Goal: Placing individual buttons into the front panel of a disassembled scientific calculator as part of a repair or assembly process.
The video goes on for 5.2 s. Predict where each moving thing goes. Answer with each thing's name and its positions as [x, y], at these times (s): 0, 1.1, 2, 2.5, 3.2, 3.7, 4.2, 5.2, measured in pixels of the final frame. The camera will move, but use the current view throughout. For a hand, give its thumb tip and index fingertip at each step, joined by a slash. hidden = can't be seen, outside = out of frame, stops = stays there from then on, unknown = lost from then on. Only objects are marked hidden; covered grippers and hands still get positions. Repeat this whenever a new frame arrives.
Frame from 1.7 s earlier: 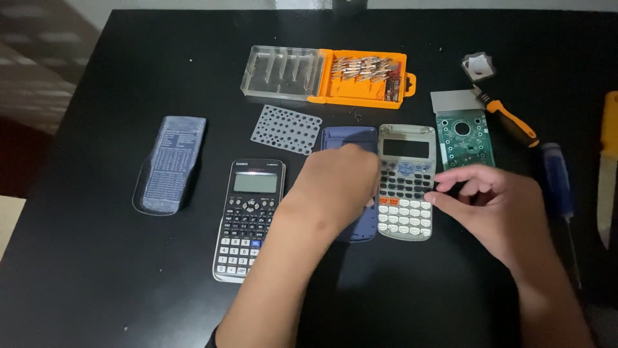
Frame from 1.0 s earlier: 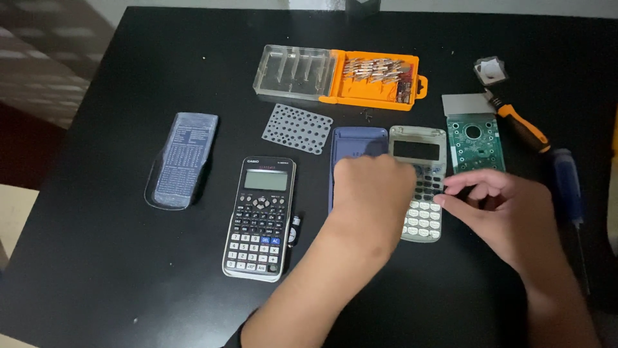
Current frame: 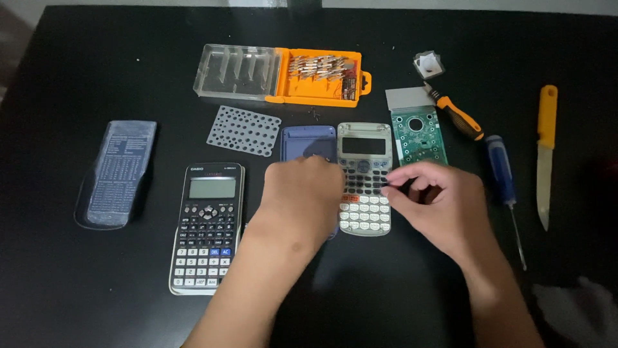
left hand: [323, 201]/[329, 194] [325, 192]/[325, 185] [324, 187]/[329, 182] [326, 189]/[333, 185] [327, 211]/[340, 190] [323, 207]/[338, 190] [324, 201]/[337, 185] [324, 196]/[336, 185]
right hand: [386, 195]/[388, 177] [390, 196]/[388, 175] [389, 203]/[387, 186] [390, 200]/[390, 188] [394, 206]/[389, 186] [393, 202]/[390, 188] [387, 193]/[385, 193] [370, 183]/[366, 185]

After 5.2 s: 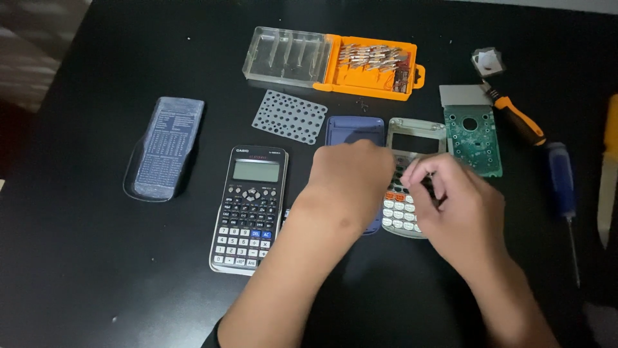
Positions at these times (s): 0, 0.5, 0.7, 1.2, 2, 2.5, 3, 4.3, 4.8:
left hand: [364, 190]/[376, 180] [370, 208]/[379, 195] [370, 212]/[382, 190] [364, 207]/[377, 187] [367, 204]/[378, 183] [365, 206]/[378, 177] [362, 199]/[376, 181] [357, 185]/[369, 173] [364, 194]/[374, 202]
right hand: [416, 181]/[413, 183] [414, 181]/[427, 170] [440, 202]/[447, 184] [422, 193]/[440, 188] [428, 192]/[441, 186] [429, 192]/[439, 188] [413, 193]/[423, 188] [400, 198]/[409, 187] [394, 201]/[401, 181]

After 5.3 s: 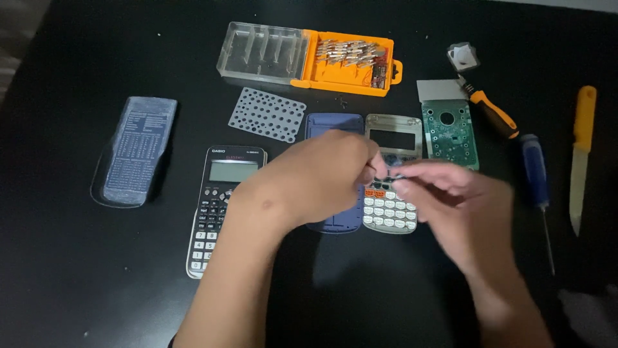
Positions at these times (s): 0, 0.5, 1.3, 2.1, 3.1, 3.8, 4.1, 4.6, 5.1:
small black calculator button: [393, 175] [451, 159] [358, 199] [352, 201] stops
small black calculator button: hidden hidden hidden [333, 188] [373, 186] [392, 182] [396, 175] [398, 182] [391, 186]
left hand: [348, 183]/[369, 188] [367, 176]/[367, 159] [316, 185]/[337, 180] [324, 196]/[325, 184] [357, 177]/[367, 187] [381, 182]/[377, 192] [388, 178]/[382, 185] [319, 188]/[336, 183] [318, 191]/[335, 184]
right hand: [400, 182]/[398, 173] [453, 167]/[453, 156] [358, 207]/[360, 198] [355, 216]/[358, 199] [371, 194]/[377, 182] [380, 190]/[388, 177] [392, 185]/[399, 169] [401, 191]/[402, 174] [393, 196]/[392, 181]

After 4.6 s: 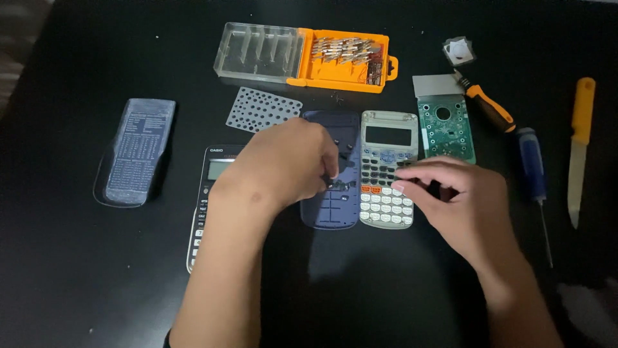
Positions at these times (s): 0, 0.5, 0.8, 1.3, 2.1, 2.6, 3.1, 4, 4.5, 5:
small black calculator button: [396, 179] [389, 184] [398, 174] [398, 174] [402, 181] [399, 175] [379, 176] [374, 167] hidden hidden
left hand: [316, 187]/[333, 181] [315, 189]/[332, 182] [315, 186]/[334, 180] [314, 184]/[332, 187] [396, 184]/[401, 179] [407, 186]/[401, 184] [377, 186]/[378, 179] [371, 170]/[371, 167] [334, 192]/[343, 179] [336, 193]/[341, 187]
right hand: [399, 188]/[400, 171] [391, 193]/[390, 178] [402, 182]/[400, 171] [396, 182]/[400, 169] [405, 187]/[404, 171] [405, 181]/[408, 172] [423, 167]/[418, 159] [414, 169]/[420, 156] [389, 180]/[402, 165] [389, 179]/[401, 167]

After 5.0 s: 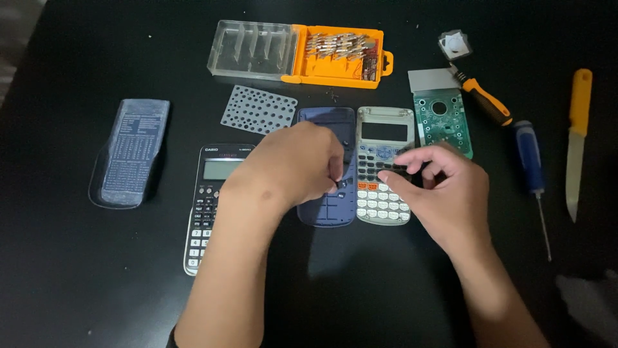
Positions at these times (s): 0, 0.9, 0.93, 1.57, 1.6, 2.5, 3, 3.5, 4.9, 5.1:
small black calculator button: [339, 184] [369, 177] [372, 177] [377, 177] [378, 177] [398, 163] [401, 160] [400, 159] [396, 162] [396, 162]
left hand: [329, 189]/[335, 183] [361, 179]/[367, 177] [363, 179]/[370, 178] [380, 185]/[388, 178] [380, 186]/[388, 176] [292, 179]/[309, 163] [302, 182]/[312, 172] [302, 170]/[313, 177] [309, 166]/[311, 170] [308, 165]/[312, 168]
right hand: [383, 174]/[395, 161] [382, 182]/[384, 164] [379, 186]/[380, 166] [378, 187]/[386, 167] [379, 187]/[385, 168] [401, 172]/[403, 158] [402, 168]/[405, 155] [402, 169]/[405, 155] [398, 171]/[400, 157] [397, 171]/[400, 157]

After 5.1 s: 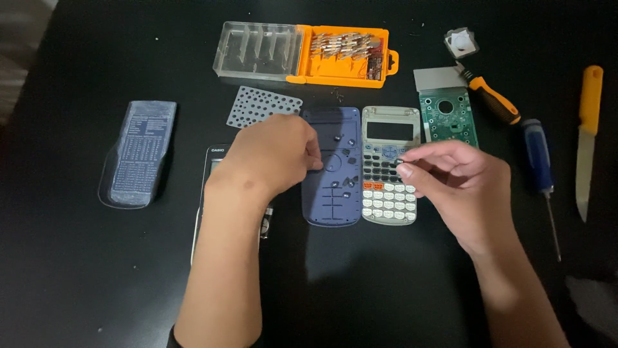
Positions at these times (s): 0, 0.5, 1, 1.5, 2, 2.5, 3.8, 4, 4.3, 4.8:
small black calculator button: [400, 161] [401, 161] [405, 160] [414, 154] [412, 167] [400, 178] hidden hidden hidden hidden
small black calculator button: hidden hidden hidden hidden hidden hidden [392, 185] [394, 189] [399, 181] [429, 154]
left hand: [312, 164]/[316, 168] [310, 165]/[313, 157] [332, 194]/[341, 182] [387, 204]/[399, 196] [336, 197]/[345, 185] [329, 195]/[342, 179] [370, 187]/[407, 148] [369, 183]/[409, 153] [354, 190]/[392, 157] [321, 181]/[335, 167]
right hand: [401, 170]/[404, 156] [403, 168]/[407, 154] [407, 168]/[410, 153] [418, 163]/[416, 145] [422, 176]/[415, 164] [406, 187]/[403, 179] [392, 200]/[386, 179] [391, 200]/[391, 182] [401, 194]/[403, 181] [422, 163]/[432, 150]

